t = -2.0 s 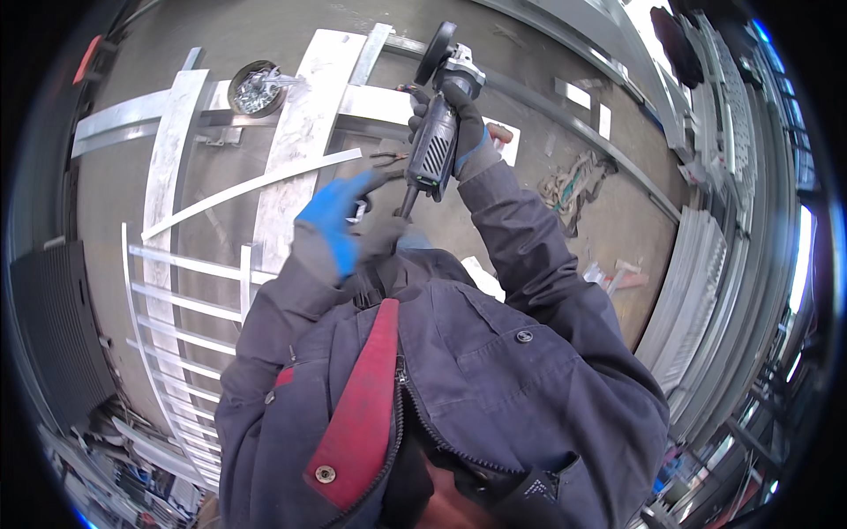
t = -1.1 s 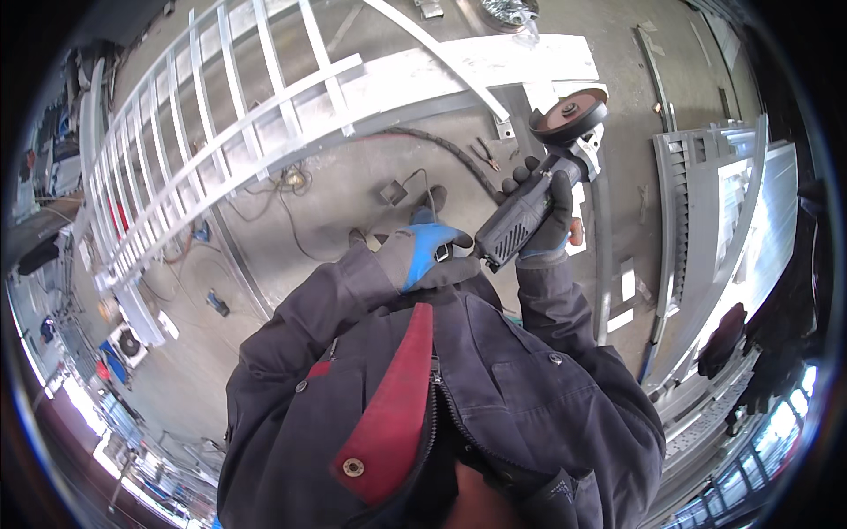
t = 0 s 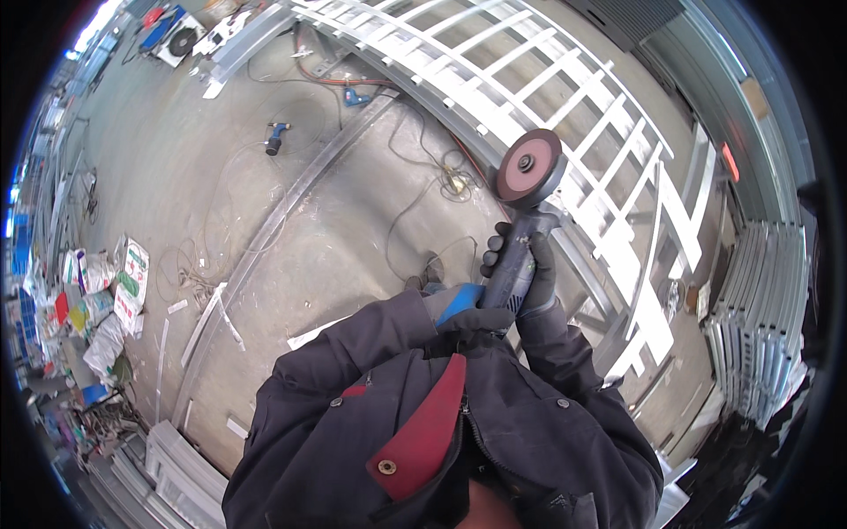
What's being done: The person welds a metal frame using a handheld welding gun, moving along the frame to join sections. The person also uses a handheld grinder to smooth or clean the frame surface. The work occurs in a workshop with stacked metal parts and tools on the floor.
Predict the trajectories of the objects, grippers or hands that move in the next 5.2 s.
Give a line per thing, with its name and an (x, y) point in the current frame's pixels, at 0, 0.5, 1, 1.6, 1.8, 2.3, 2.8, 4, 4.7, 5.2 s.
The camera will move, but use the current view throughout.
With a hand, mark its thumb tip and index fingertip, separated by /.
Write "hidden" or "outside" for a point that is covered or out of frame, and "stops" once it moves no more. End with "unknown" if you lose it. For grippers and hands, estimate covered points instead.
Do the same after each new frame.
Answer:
angle grinder: (521, 227) (455, 138) (351, 128) (277, 102) (299, 102) (332, 96) (358, 70) hidden hidden hidden
short square metal tube piece: hidden hidden hidden hidden hidden hidden hidden hidden (348, 158) (413, 308)
left hand: (510, 321)/(505, 320) (479, 222)/(476, 225) (370, 183)/(380, 152) (269, 100)/(281, 117) (250, 125)/(259, 132) (302, 185)/(288, 184) (297, 169)/(290, 164) (312, 81)/(326, 94) (343, 160)/(352, 175) (403, 312)/(413, 319)
right hand: (541, 236)/(500, 228) (456, 156)/(450, 157) (347, 135)/(351, 145) (287, 99)/(289, 115) (300, 94)/(297, 111) (332, 95)/(329, 102) (353, 67)/(354, 72) (298, 70)/(311, 72) (350, 161)/(352, 165) (407, 320)/(418, 321)

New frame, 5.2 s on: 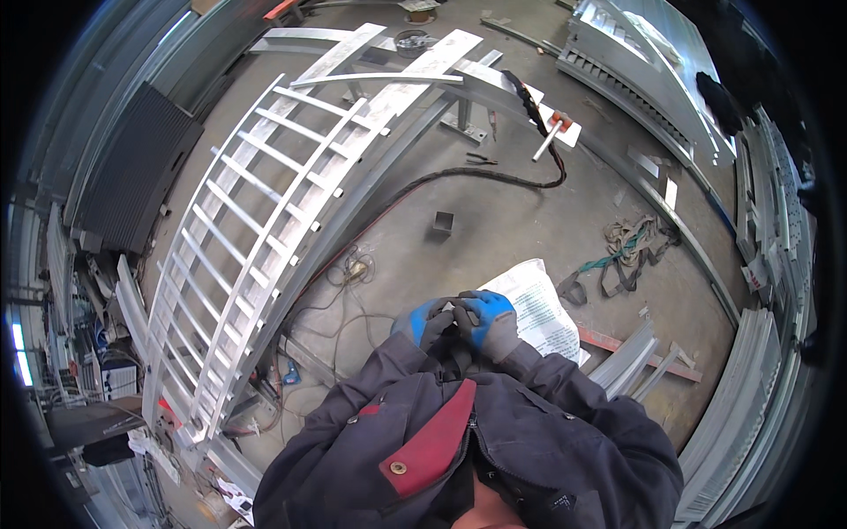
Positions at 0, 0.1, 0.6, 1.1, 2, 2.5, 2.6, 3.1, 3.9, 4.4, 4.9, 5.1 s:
short square metal tube piece: (449, 307) (464, 288) (433, 173) (390, 141) (393, 125) (391, 94) (395, 98) (400, 97) (439, 116) (467, 150) (477, 167) (480, 169)
long loose aluminum bar: (377, 77) (377, 77) (377, 77) (377, 77) (383, 61) (391, 60) stops
handheld welding gun: (511, 81) (511, 81) (511, 81) (511, 81) (511, 81) (511, 81) (511, 81) (511, 81) (511, 81) (499, 105) (505, 103) (502, 97)
left hand: (453, 316)/(462, 304) (466, 296)/(474, 285) (430, 167)/(436, 172) (385, 136)/(391, 141) (391, 124)/(393, 126) (394, 95)/(376, 98) (396, 99)/(378, 101) (399, 103)/(393, 102) (440, 113)/(438, 119) (460, 144)/(461, 155) (472, 162)/(474, 173) (476, 165)/(478, 174)
right hand: (459, 311)/(460, 301) (475, 297)/(476, 285) (475, 185)/(487, 175) (452, 92)/(464, 80) (436, 78)/(438, 68) (405, 72)/(395, 83) (403, 75)/(391, 87) (407, 89)/(398, 91) (490, 67)/(486, 72) (493, 93)/(500, 105) (492, 93)/(498, 102) (499, 88)/(504, 96)

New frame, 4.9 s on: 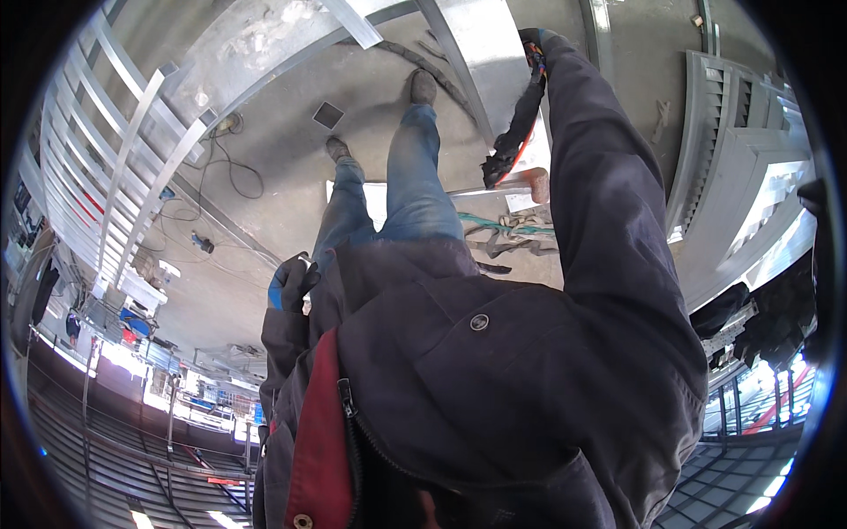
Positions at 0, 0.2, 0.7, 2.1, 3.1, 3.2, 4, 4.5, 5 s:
short square metal tube piece: (304, 262) (310, 257) (297, 246) hidden hidden hidden hidden (185, 169) (183, 169)
handheld welding gun: (532, 48) (537, 38) (644, 78) (85, 192) (111, 168) (118, 161) (134, 125) stops
left hand: (298, 263)/(302, 256) (303, 261)/(308, 254) (286, 251)/(293, 240) (208, 249)/(220, 231) (199, 183)/(206, 168) (196, 171)/(205, 158) (184, 171)/(190, 162) (179, 173)/(188, 163) (178, 175)/(188, 161)
right hand: (523, 24)/(522, 37) (543, 31)/(541, 41) (629, 155)/(612, 139) (121, 246)/(114, 193) (146, 191)/(143, 163) (153, 187)/(147, 155) (168, 142)/(164, 119) (175, 134)/(170, 114) (175, 133)/(170, 117)

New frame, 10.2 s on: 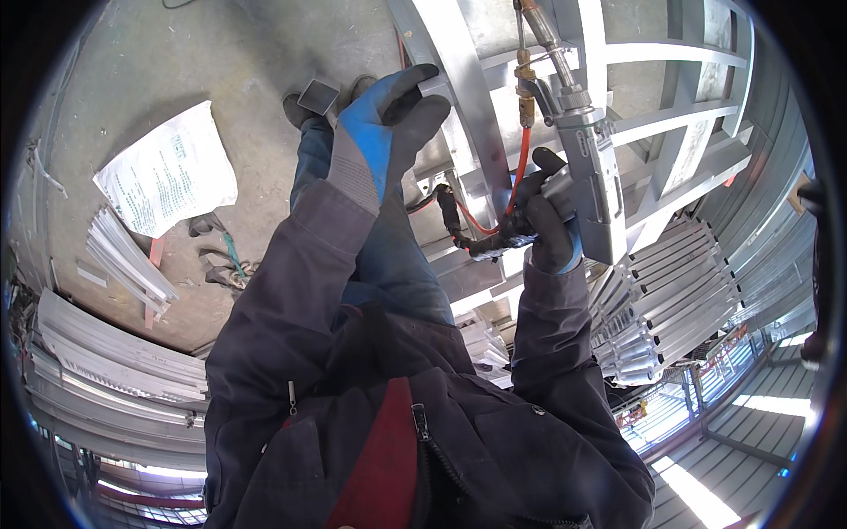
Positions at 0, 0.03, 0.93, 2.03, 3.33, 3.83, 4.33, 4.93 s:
short square metal tube piece: (435, 87) (435, 88) (435, 86) (436, 98) (440, 90) (443, 89) (445, 89) (454, 90)
handheld welding gun: (585, 143) (585, 143) (590, 146) (571, 150) (591, 145) (592, 149) (589, 192) (558, 253)
left hand: (443, 108)/(433, 73) (443, 108)/(433, 73) (439, 104)/(431, 78) (435, 100)/(423, 73) (434, 100)/(429, 78) (436, 99)/(438, 80) (428, 96)/(437, 87) (443, 98)/(449, 87)
right hand: (532, 202)/(539, 156) (533, 202)/(539, 156) (533, 205)/(541, 159) (530, 205)/(541, 155) (535, 203)/(542, 155) (533, 206)/(546, 161) (538, 221)/(537, 191) (562, 265)/(553, 252)

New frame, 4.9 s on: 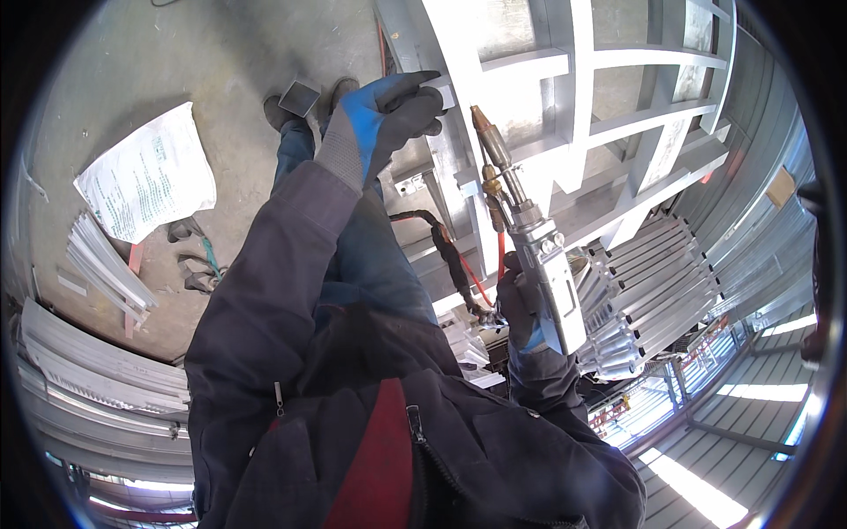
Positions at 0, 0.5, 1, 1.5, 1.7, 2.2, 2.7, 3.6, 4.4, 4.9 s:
handheld welding gun: (539, 249) (525, 239) (532, 235) (535, 234) (536, 234) (534, 234) (535, 234) (536, 255) (523, 239) (525, 237)
right hand: (543, 260)/(534, 248) (509, 268)/(508, 248) (504, 268)/(508, 254) (506, 274)/(512, 249) (512, 264)/(511, 252) (509, 265)/(509, 254) (509, 273)/(513, 248) (500, 287)/(510, 259) (495, 274)/(500, 249) (497, 272)/(499, 245)

